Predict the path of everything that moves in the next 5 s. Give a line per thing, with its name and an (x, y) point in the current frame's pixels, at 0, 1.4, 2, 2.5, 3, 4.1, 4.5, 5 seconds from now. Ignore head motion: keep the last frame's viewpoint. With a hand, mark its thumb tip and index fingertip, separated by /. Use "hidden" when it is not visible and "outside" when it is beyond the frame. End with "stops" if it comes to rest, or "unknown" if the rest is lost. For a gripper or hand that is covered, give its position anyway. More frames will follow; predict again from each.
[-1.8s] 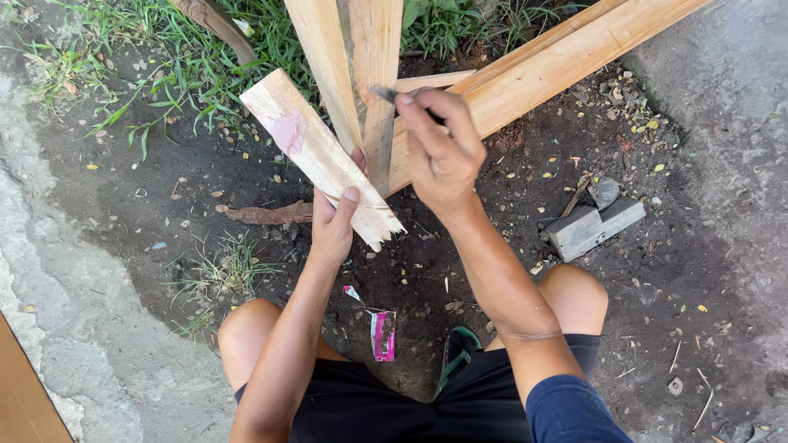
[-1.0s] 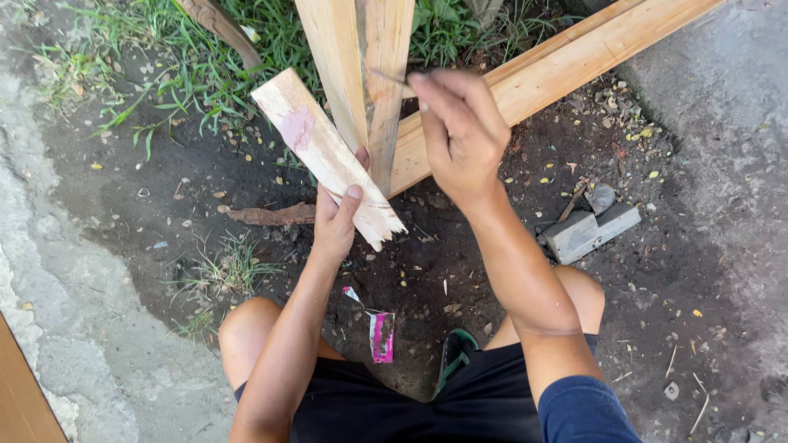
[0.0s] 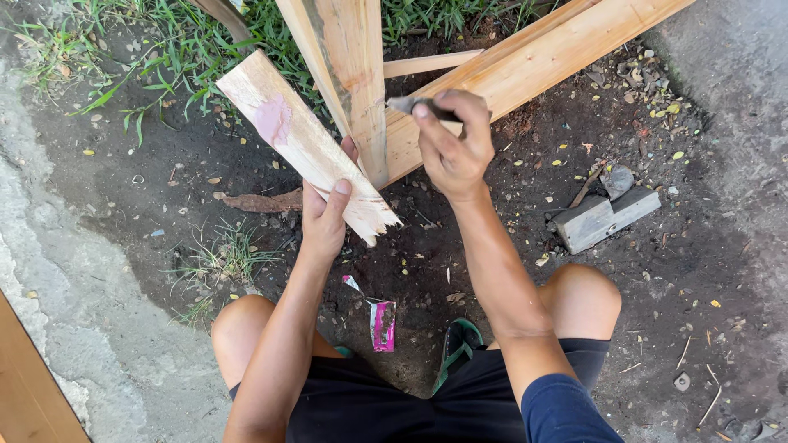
wood scrap with pink putty: (305, 144) (312, 142) (313, 143) (313, 143) (314, 142) (296, 153) (278, 163) (242, 160)
small knife with dark handle: (421, 107) (413, 110) (407, 111) (394, 120) (399, 116) (411, 156) (378, 169) (361, 163)
left hand: (345, 179)/(327, 142) (350, 181)/(337, 143) (351, 181)/(336, 143) (351, 180)/(334, 140) (351, 179)/(336, 141) (327, 185)/(317, 158) (309, 192)/(296, 165) (270, 193)/(267, 166)
right hand: (423, 113)/(414, 106) (420, 122)/(406, 111) (409, 124)/(399, 109) (409, 132)/(393, 118) (397, 122)/(386, 122) (414, 162)/(417, 151) (381, 185)/(383, 170) (352, 178)/(356, 169)

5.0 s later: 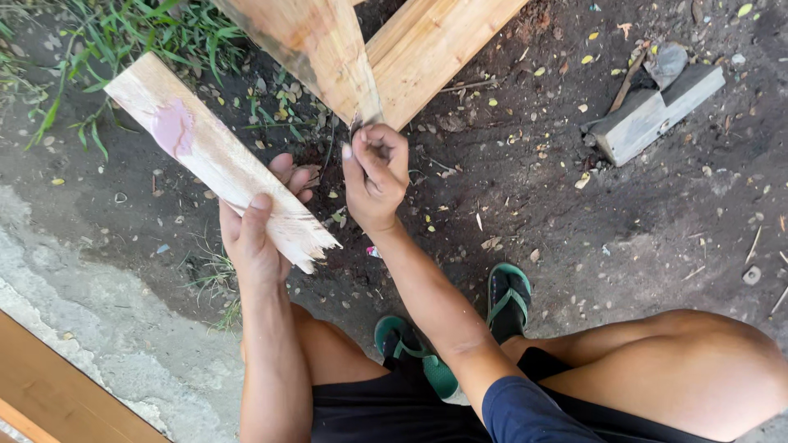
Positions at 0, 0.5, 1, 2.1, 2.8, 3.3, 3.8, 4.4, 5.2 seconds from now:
wood scrap with pink putty: (219, 160) (213, 164) (225, 154) (239, 141) (234, 135) (223, 142) (255, 120) (287, 110) (249, 130)
small knife with dark handle: (356, 127) (357, 131) (366, 118) (375, 125) (375, 111) (364, 116) (400, 117) (384, 101) (419, 109)
left hand: (263, 191)/(250, 158) (255, 194)/(236, 162) (264, 184)/(247, 153) (282, 173)/(264, 142) (273, 173)/(249, 128) (261, 171)/(238, 135) (296, 155)/(270, 115) (328, 144)/(307, 102) (298, 154)/(273, 119)
right hand: (351, 147)/(353, 137) (354, 150)/(359, 132) (363, 148)/(369, 125) (377, 145)/(380, 124) (369, 134)/(378, 114) (361, 143)/(365, 120) (398, 135)/(406, 105) (394, 104)/(389, 86) (435, 118)/(426, 101)

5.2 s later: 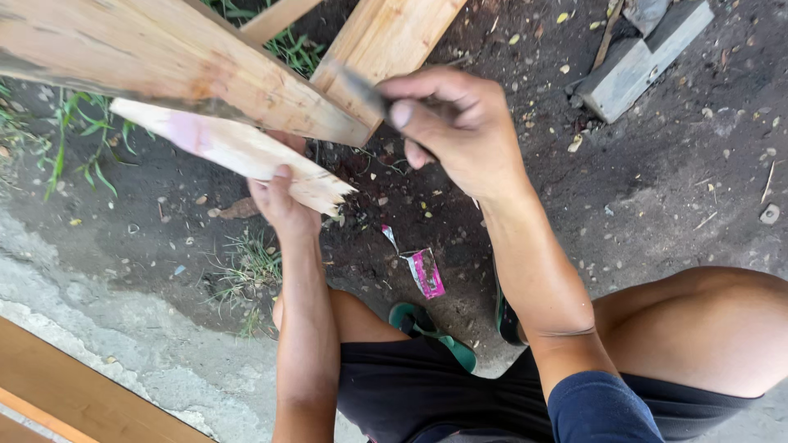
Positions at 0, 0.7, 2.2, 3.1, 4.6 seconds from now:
wood scrap with pink putty: (236, 150) (248, 173) (231, 326) (285, 311) (240, 211)
small knife with dark handle: (384, 108) (395, 204) (364, 97) (292, 111) (271, 108)
left hand: (286, 165)/(258, 135) (255, 171)/(231, 145) (266, 315)/(250, 312) (317, 304)/(302, 299) (264, 206)/(226, 188)
right hand: (400, 115)/(390, 99) (396, 198)/(398, 186) (370, 103)/(358, 88) (324, 130)/(304, 104) (312, 122)/(285, 99)

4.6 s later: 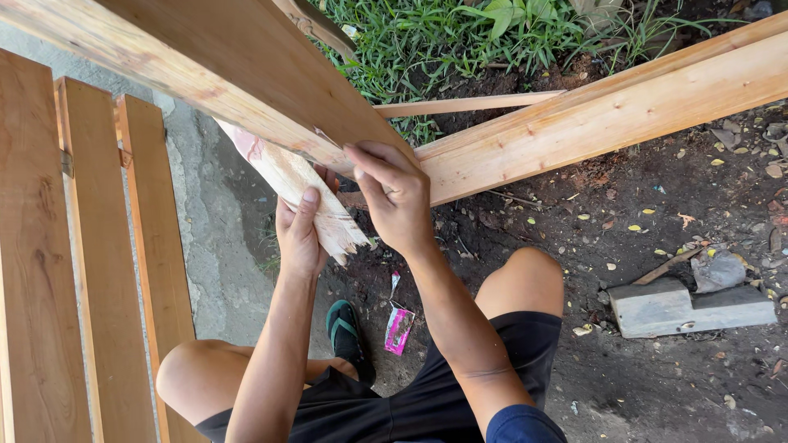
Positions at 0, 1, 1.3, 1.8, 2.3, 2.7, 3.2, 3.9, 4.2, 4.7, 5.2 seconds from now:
wood scrap with pink putty: (299, 185) (299, 178) (295, 175) (293, 172) (299, 173) (299, 175) (297, 176) (294, 171) (296, 170) (323, 161) (338, 157)
small knife with dark handle: (341, 148) (310, 123) (311, 118) (293, 123) (307, 129) (306, 133) (307, 134) (306, 128) (320, 127) (346, 113) (397, 105)
left hand: (311, 191)/(305, 168) (317, 186)/(315, 164) (317, 185)/(316, 165) (319, 189)/(313, 163) (324, 188)/(314, 162) (324, 188)/(315, 162) (322, 189)/(313, 163) (320, 186)/(310, 161) (324, 187)/(314, 160) (349, 183)/(340, 159) (364, 181)/(351, 154)
right hand: (359, 168)/(350, 148) (333, 143)/(319, 116) (334, 144)/(319, 116) (324, 158)/(306, 130) (340, 153)/(323, 126) (334, 144)/(314, 113) (335, 137)/(315, 118) (334, 159)/(317, 130) (346, 146)/(331, 114) (379, 131)/(351, 108) (395, 104)/(365, 98)

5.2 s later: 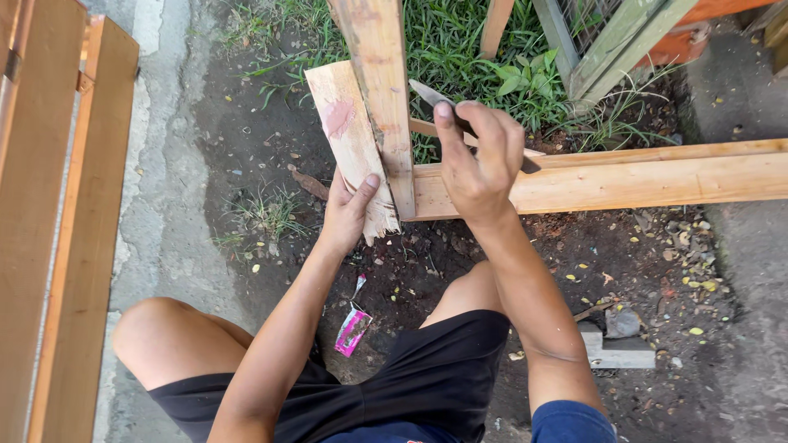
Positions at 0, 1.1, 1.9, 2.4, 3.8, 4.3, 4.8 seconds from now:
wood scrap with pink putty: (353, 148) (387, 142) (391, 137) (396, 137) (392, 141) (388, 141) (384, 146)
small knife with dark handle: (458, 116) (478, 105) (477, 103) (465, 113) (470, 108) (450, 104) (456, 136)
left hand: (373, 176)/(363, 148) (405, 176)/(392, 143) (409, 174)/(395, 144) (413, 173)/(402, 146) (410, 174)/(403, 147) (405, 171)/(393, 143) (399, 174)/(388, 144)
right hand: (450, 115)/(439, 101) (484, 117)/(454, 99) (494, 118)/(463, 96) (492, 126)/(466, 108) (476, 121)/(444, 95) (470, 121)/(434, 98) (465, 147)/(466, 127)

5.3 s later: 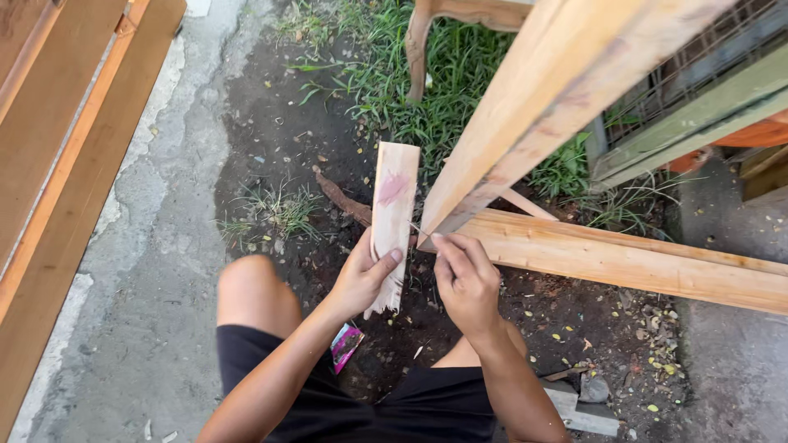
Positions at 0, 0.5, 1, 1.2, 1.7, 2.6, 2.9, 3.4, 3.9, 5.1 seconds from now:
wood scrap with pink putty: (392, 221) (395, 200) (397, 191) (407, 180) (391, 180) (321, 202) (355, 166) (364, 151) stops
small knife with dark handle: (430, 236) (393, 216) (403, 201) (427, 229) (572, 263) (476, 150) (474, 143) (467, 142) (464, 136) (474, 129)
left hand: (398, 251)/(399, 225) (386, 243)/(387, 224) (366, 233)/(365, 201) (391, 232)/(393, 214) (404, 212)/(405, 187) (346, 223)/(332, 194) (382, 190)/(362, 153) (386, 174)/(372, 145) stops
right hand: (441, 252)/(437, 235) (407, 231)/(397, 208) (414, 215)/(406, 191) (436, 247)/(436, 223) (558, 276)/(577, 271) (478, 166)/(484, 144) (471, 171)/(480, 148) (469, 163)/(476, 142) (465, 157)/(474, 130) (475, 139)/(485, 110)

